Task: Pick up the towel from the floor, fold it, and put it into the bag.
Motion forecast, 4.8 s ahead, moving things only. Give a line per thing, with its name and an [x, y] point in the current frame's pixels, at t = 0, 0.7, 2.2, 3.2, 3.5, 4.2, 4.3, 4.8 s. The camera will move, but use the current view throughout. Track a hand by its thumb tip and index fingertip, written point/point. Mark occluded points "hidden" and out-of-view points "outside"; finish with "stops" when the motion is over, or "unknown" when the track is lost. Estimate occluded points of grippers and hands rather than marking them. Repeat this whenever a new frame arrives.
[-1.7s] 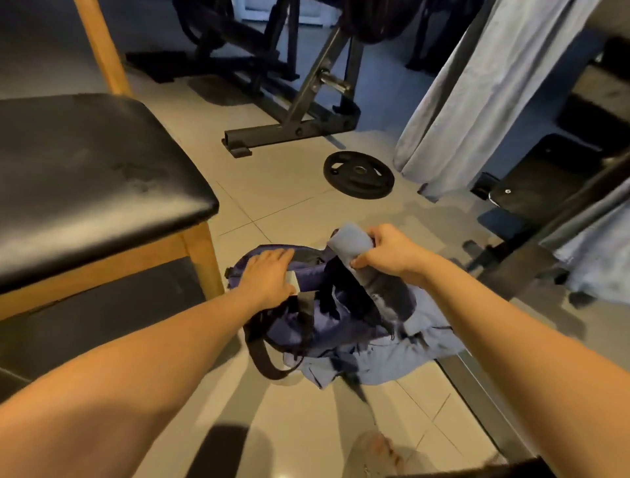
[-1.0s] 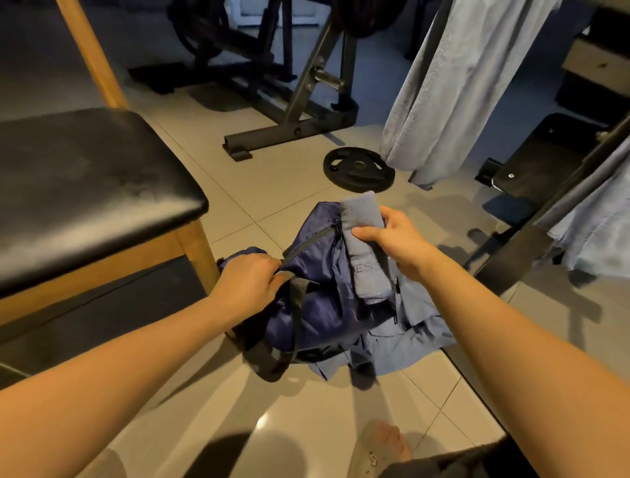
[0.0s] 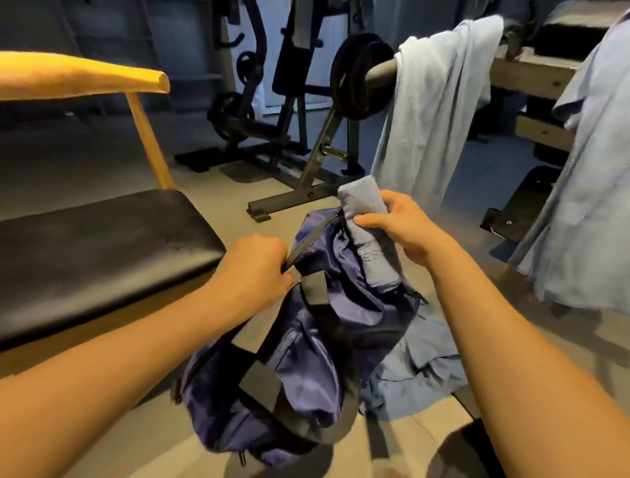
navy duffel bag: [300, 340] [271, 430] [282, 426] [279, 424] [276, 420] [271, 434] stops
rolled blue towel: [370, 235] [331, 322] [337, 310] [333, 303] [333, 301] [278, 376] [280, 380] [312, 365]
left hand: [295, 269]/[276, 270] [294, 383]/[273, 379] [304, 326]/[307, 326] [289, 371]/[289, 374] [269, 392]/[270, 395] [263, 402]/[267, 400] [264, 405]/[268, 403] [256, 435]/[259, 436]
right hand: [355, 221]/[357, 206] [315, 315]/[324, 309] [321, 300]/[321, 309] [325, 301]/[330, 286] [327, 298]/[334, 284] [291, 385]/[281, 367] [293, 387]/[283, 368] [303, 370]/[308, 352]

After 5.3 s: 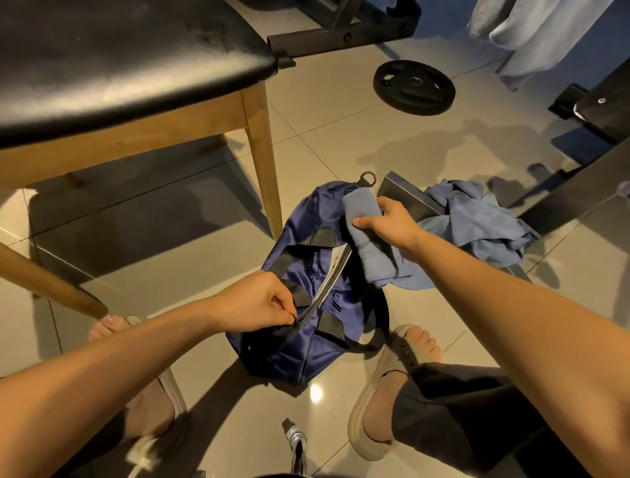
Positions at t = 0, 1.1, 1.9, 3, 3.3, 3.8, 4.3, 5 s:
navy duffel bag: [313, 291] [306, 291] [307, 299] [316, 298] [304, 290] [302, 289] [297, 281] [306, 284]
rolled blue towel: [370, 238] [335, 259] [349, 259] [364, 277] [341, 281] [343, 278] [304, 316] [333, 309]
left hand: [292, 317]/[297, 322] [296, 333]/[299, 334] [306, 305]/[293, 307] [333, 272]/[329, 275] [295, 256]/[287, 262] [258, 253]/[255, 257] [245, 252]/[241, 259] [282, 267]/[281, 253]
right hand: [353, 220]/[363, 213] [328, 240]/[345, 241] [337, 244]/[351, 242] [357, 259]/[353, 255] [332, 266]/[330, 260] [352, 285]/[357, 280] [301, 317]/[299, 309] [323, 302]/[324, 297]

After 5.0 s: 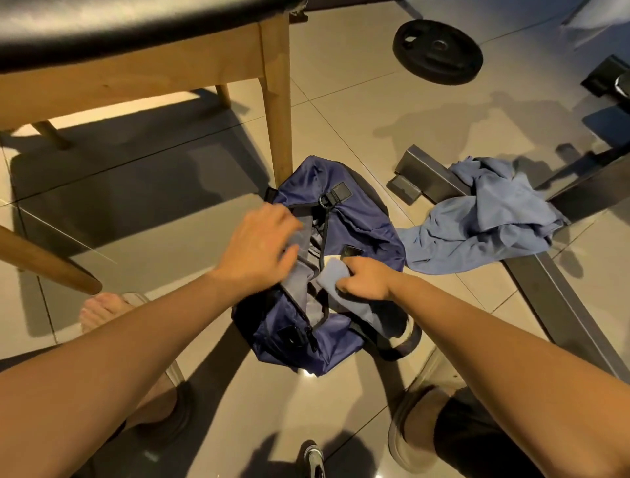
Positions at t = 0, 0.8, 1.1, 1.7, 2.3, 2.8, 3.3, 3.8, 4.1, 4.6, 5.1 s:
navy duffel bag: [320, 266] [316, 269] [317, 266] [281, 290] [247, 295] [257, 291] [278, 300] [274, 298] [270, 294] [271, 293] [275, 289]
rolled blue towel: [349, 294] [340, 214] [355, 212] [354, 223] [328, 252] [277, 286] [289, 300] [285, 300] [279, 305] [259, 300] [253, 303]
left hand: [296, 247]/[295, 231] [264, 261]/[256, 230] [250, 234]/[253, 250] [186, 235]/[182, 258] [172, 236]/[168, 251] [179, 233]/[182, 247] [272, 303]/[240, 238] [214, 272]/[225, 251] [201, 266]/[209, 250] [216, 248]/[221, 234] [210, 272]/[208, 269]
right hand: [338, 286]/[340, 281] [344, 220]/[347, 201] [362, 219]/[368, 201] [336, 205]/[345, 200] [316, 237]/[325, 233] [287, 288]/[277, 259] [296, 301]/[291, 285] [289, 305]/[298, 287] [295, 318]/[291, 291] [259, 301]/[265, 281] [259, 302]/[255, 289]

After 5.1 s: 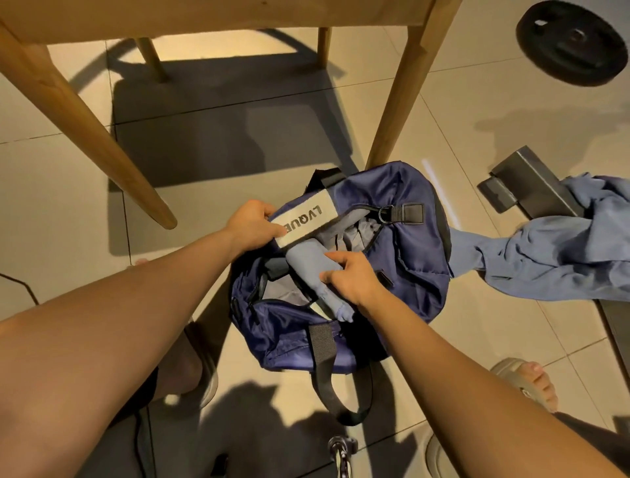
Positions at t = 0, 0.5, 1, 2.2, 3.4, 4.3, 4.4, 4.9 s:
navy duffel bag: [343, 268] [339, 263] [334, 260] [326, 257] [331, 258] [326, 266] [323, 267] [315, 274]
rolled blue towel: [317, 276] [297, 274] [282, 252] [263, 253] [254, 250] [253, 270] [253, 270] [261, 258]
left hand: [283, 234]/[281, 231] [257, 196]/[258, 197] [259, 197]/[257, 196] [250, 191]/[249, 190] [256, 184]/[256, 182] [250, 210]/[249, 214] [254, 217]/[253, 220] [290, 213]/[275, 196]
right hand: [324, 278]/[320, 263] [309, 276]/[303, 275] [290, 263]/[292, 245] [262, 264]/[259, 244] [248, 255]/[259, 252] [251, 264]/[259, 264] [252, 266]/[265, 264] [363, 236]/[360, 241]

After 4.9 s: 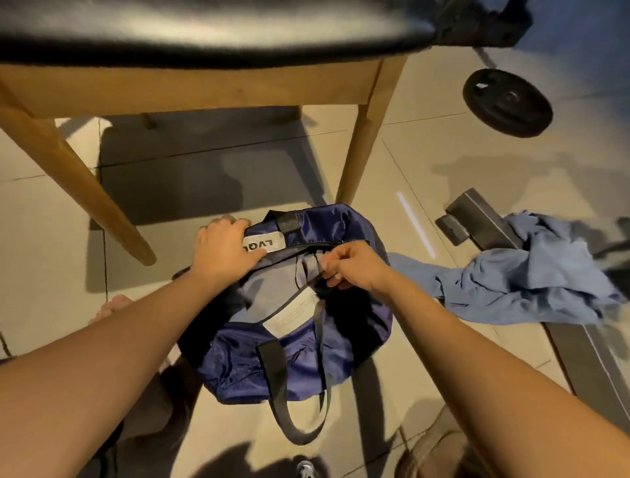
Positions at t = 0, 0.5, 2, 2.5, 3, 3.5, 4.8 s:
navy duffel bag: [290, 306] [297, 246] stops
rolled blue towel: [236, 292] [244, 279] hidden hidden hidden hidden hidden
loose blue towel: [517, 284] [543, 278] outside outside outside outside outside
left hand: [264, 249]/[251, 234] [433, 270]/[429, 265] [600, 126]/[598, 139] outside outside outside/[556, 21] unknown
right hand: [330, 270]/[328, 274] [453, 305]/[451, 299] outside outside outside outside outside

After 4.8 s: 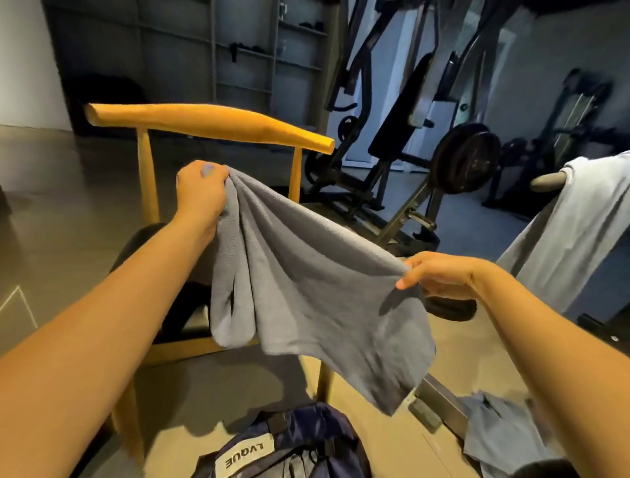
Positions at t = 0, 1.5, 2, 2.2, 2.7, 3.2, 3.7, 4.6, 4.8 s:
loose blue towel: [315, 291] [285, 272] [290, 275] [290, 274] [289, 274] [288, 275] [289, 273] [293, 257] [301, 258]
left hand: [220, 169]/[227, 173] [279, 212]/[280, 215] [280, 213]/[281, 206] [283, 216]/[294, 215] [290, 204]/[290, 214] [296, 215]/[293, 224] [286, 219]/[288, 208] [283, 236]/[283, 235] [266, 246]/[268, 251]
right hand: [394, 289]/[388, 288] [299, 224]/[290, 214] [301, 218]/[297, 211] [298, 216]/[295, 214] [294, 220]/[293, 213] [301, 208]/[300, 216] [297, 212]/[295, 216] [334, 196]/[328, 203] [351, 215]/[346, 209]

